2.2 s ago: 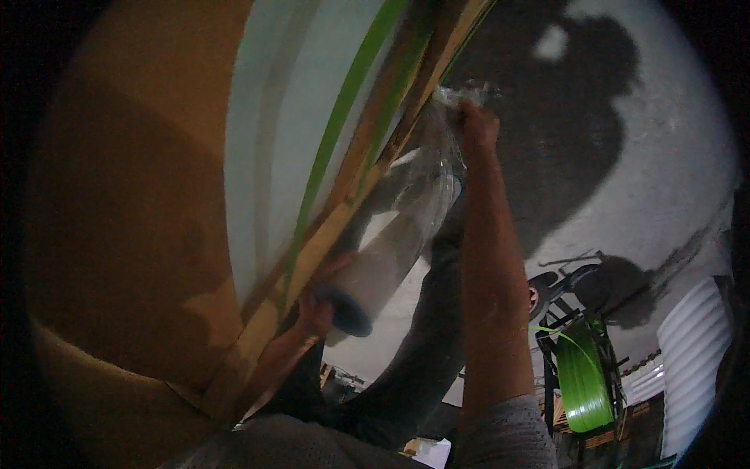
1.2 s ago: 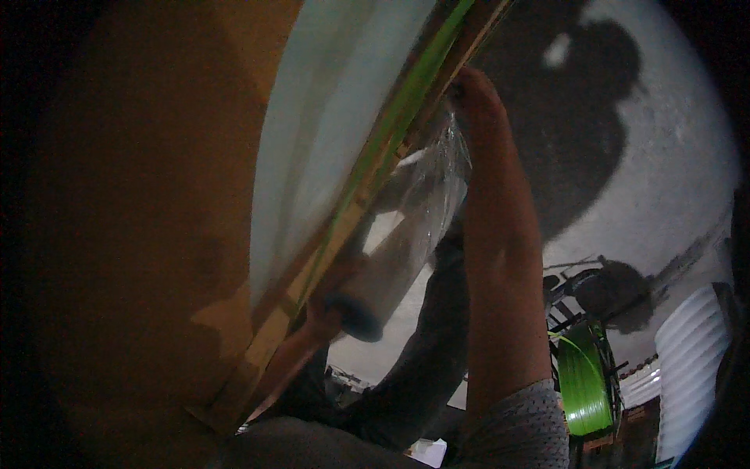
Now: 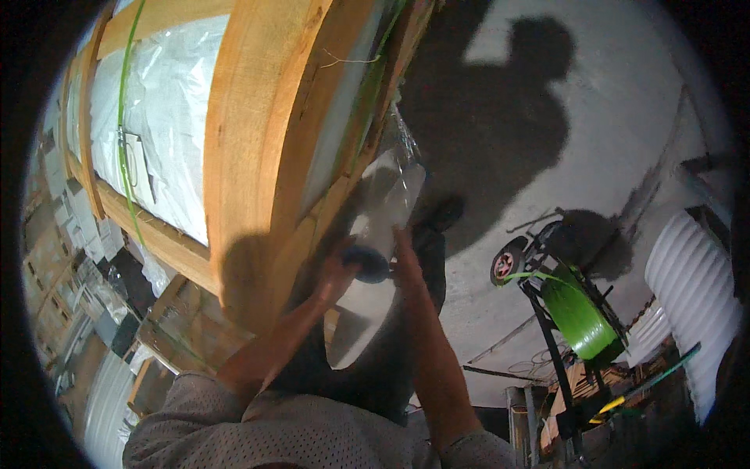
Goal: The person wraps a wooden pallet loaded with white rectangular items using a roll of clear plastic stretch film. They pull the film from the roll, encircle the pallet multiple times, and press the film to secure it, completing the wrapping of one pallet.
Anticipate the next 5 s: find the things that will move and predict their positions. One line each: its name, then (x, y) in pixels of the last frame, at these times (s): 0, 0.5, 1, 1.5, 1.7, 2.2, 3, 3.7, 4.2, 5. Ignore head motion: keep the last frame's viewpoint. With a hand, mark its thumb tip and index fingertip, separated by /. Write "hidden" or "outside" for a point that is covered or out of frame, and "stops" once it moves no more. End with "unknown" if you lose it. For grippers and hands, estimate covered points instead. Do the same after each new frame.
stretch film roll with blue ends: (389, 220) (382, 217) (374, 219) (324, 237) (304, 232) (282, 221) (253, 222) (228, 202) (215, 194) (197, 182)
left hand: (355, 264)/(354, 239) (372, 283)/(362, 264) (364, 250)/(346, 249) (296, 262)/(287, 253) (286, 256)/(281, 237) (248, 237)/(250, 224) (223, 227)/(220, 207) (217, 196)/(211, 181) (205, 189)/(201, 174) (186, 177)/(182, 163)
right hand: (399, 229)/(392, 231) (390, 229)/(373, 228) (336, 316)/(338, 313) (304, 338)/(304, 334) (290, 330)/(288, 326) (228, 307)/(230, 302) (188, 291)/(191, 286) (159, 262)/(160, 259) (145, 243)/(147, 240) (137, 250)/(138, 245)

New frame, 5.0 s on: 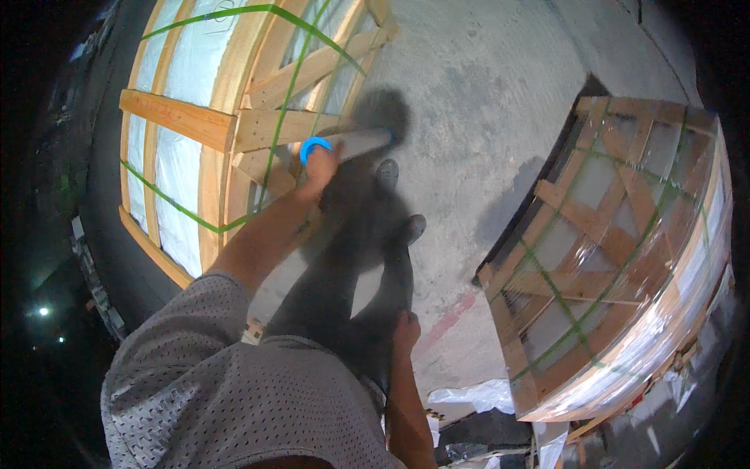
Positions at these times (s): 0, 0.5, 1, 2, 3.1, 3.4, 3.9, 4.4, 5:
stretch film roll with blue ends: (353, 144) (367, 180) (362, 189) (332, 226) (322, 273) (311, 275) (293, 273) (278, 270) (258, 266)
left hand: (338, 148)/(327, 158) (350, 209)/(340, 200) (345, 226)/(346, 219) (316, 249)/(310, 255) (306, 305)/(299, 297) (294, 308)/(289, 302) (272, 303)/(266, 300) (264, 298)/(258, 291) (242, 291)/(236, 280)
right hand: (403, 311)/(404, 314) (410, 316)/(409, 317) (379, 168)/(376, 186) (352, 220)/(341, 216) (338, 257)/(331, 253) (331, 265)/(331, 267) (307, 268)/(302, 262) (293, 263)/(289, 256) (275, 267)/(271, 255)

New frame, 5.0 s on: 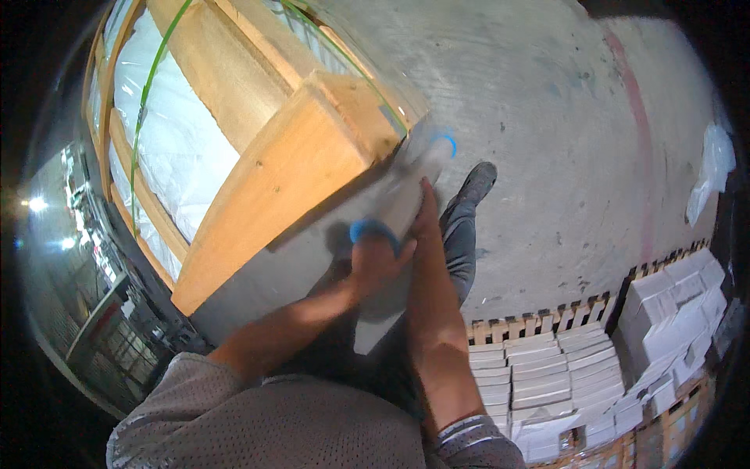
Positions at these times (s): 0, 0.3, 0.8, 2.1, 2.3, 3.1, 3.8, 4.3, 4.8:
stretch film roll with blue ends: (401, 196) (385, 213) (376, 233) (312, 263) (301, 271) (285, 277) (247, 249) (234, 243) (221, 234)
left hand: (408, 245)/(388, 243) (372, 268)/(362, 261) (364, 278)/(356, 274) (295, 293)/(289, 286) (283, 306)/(280, 295) (264, 309)/(261, 302) (222, 274)/(219, 266) (210, 264)/(211, 255) (196, 247)/(200, 242)
right hand: (426, 180)/(409, 179) (408, 204)/(399, 201) (397, 238)/(384, 227) (327, 272)/(319, 262) (327, 261)/(320, 254) (305, 258)/(307, 252) (262, 242)/(260, 231) (253, 236)/(251, 225) (242, 237)/(242, 227)

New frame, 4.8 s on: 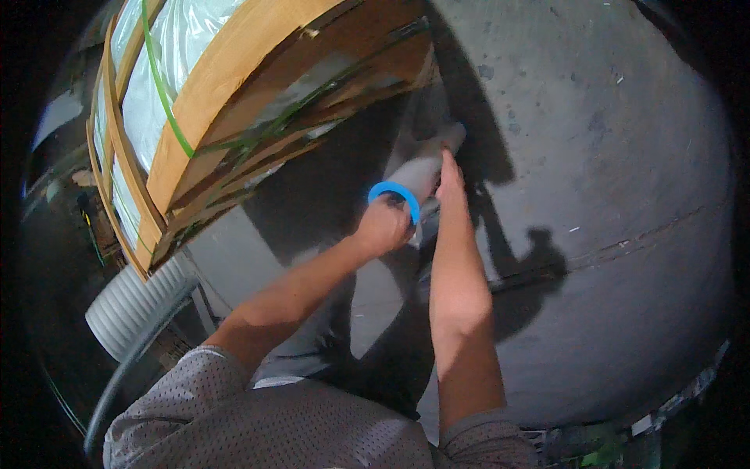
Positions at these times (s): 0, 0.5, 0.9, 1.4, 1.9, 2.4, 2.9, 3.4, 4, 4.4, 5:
stretch film roll with blue ends: (418, 174) (366, 189) (349, 206) (341, 233) (316, 238) (290, 237) (277, 242) (269, 258) (251, 258) (235, 249) (222, 239)
left hand: (408, 227)/(403, 209) (352, 234)/(347, 218) (339, 233)/(331, 232) (326, 280)/(326, 266) (295, 273)/(290, 264) (265, 256)/(259, 256) (255, 259)/(251, 257) (250, 290)/(249, 279) (227, 289)/(225, 279) (212, 273)/(212, 264) (202, 261)/(200, 254)
right hand: (444, 148)/(437, 160) (400, 181)/(393, 185) (377, 203)/(362, 194) (366, 211)/(360, 210) (349, 236)/(344, 230) (316, 243)/(311, 230) (301, 238)/(298, 228) (289, 243)/(292, 236) (277, 243)/(282, 240) (259, 250)/(262, 247) (240, 233)/(245, 227)

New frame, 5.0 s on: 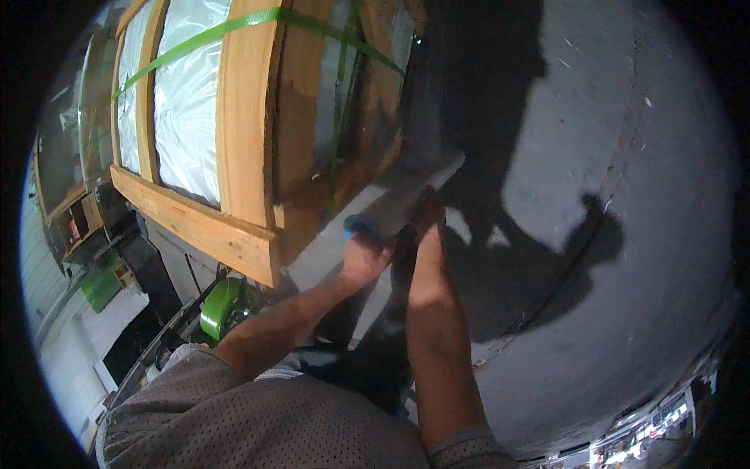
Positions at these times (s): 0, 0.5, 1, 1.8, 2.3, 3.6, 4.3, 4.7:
stretch film roll with blue ends: (402, 200) (378, 210) (352, 211) (317, 218) (296, 222) (243, 212) (219, 197) (211, 188)
left hand: (392, 243)/(381, 237) (367, 249)/(357, 246) (321, 248)/(313, 243) (296, 254)/(286, 244) (273, 247)/(263, 240) (223, 227)/(216, 223) (197, 209)/(193, 203) (182, 203)/(181, 193)
right hand: (422, 182)/(419, 186) (409, 199)/(393, 188) (374, 205)/(361, 197) (339, 221)/(335, 213) (318, 228)/(311, 211) (265, 215)/(265, 201) (234, 205)/(237, 192) (236, 189)/(241, 183)

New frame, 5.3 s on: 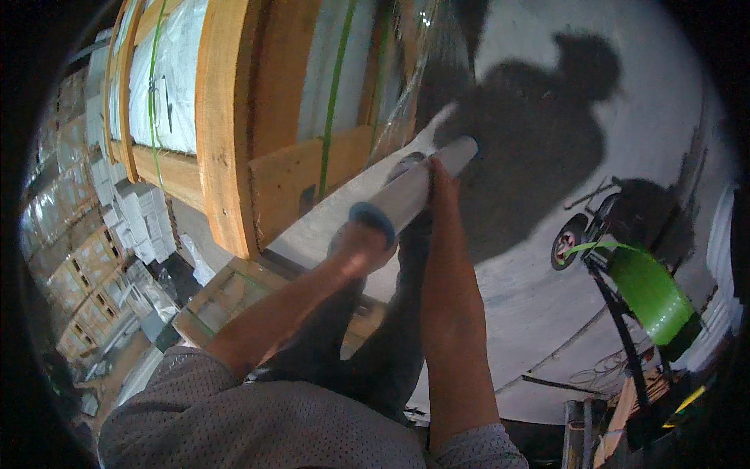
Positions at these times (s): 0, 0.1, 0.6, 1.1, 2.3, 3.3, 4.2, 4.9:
stretch film roll with blue ends: (409, 192) (402, 195) (355, 200) (329, 192) (300, 184) (241, 224) (188, 237) (148, 208)
left hand: (393, 241)/(376, 240) (387, 237)/(371, 235) (326, 243)/(314, 235) (304, 233)/(301, 211) (262, 219)/(275, 208) (179, 188)/(192, 184) (140, 196)/(152, 198) (110, 179)/(118, 179)
right hand: (436, 164)/(441, 171) (428, 165)/(428, 172) (386, 186)/(378, 182) (351, 203)/(343, 195) (392, 193)/(395, 193) (322, 284)/(324, 279) (240, 305)/(252, 294) (188, 262)/(196, 251)

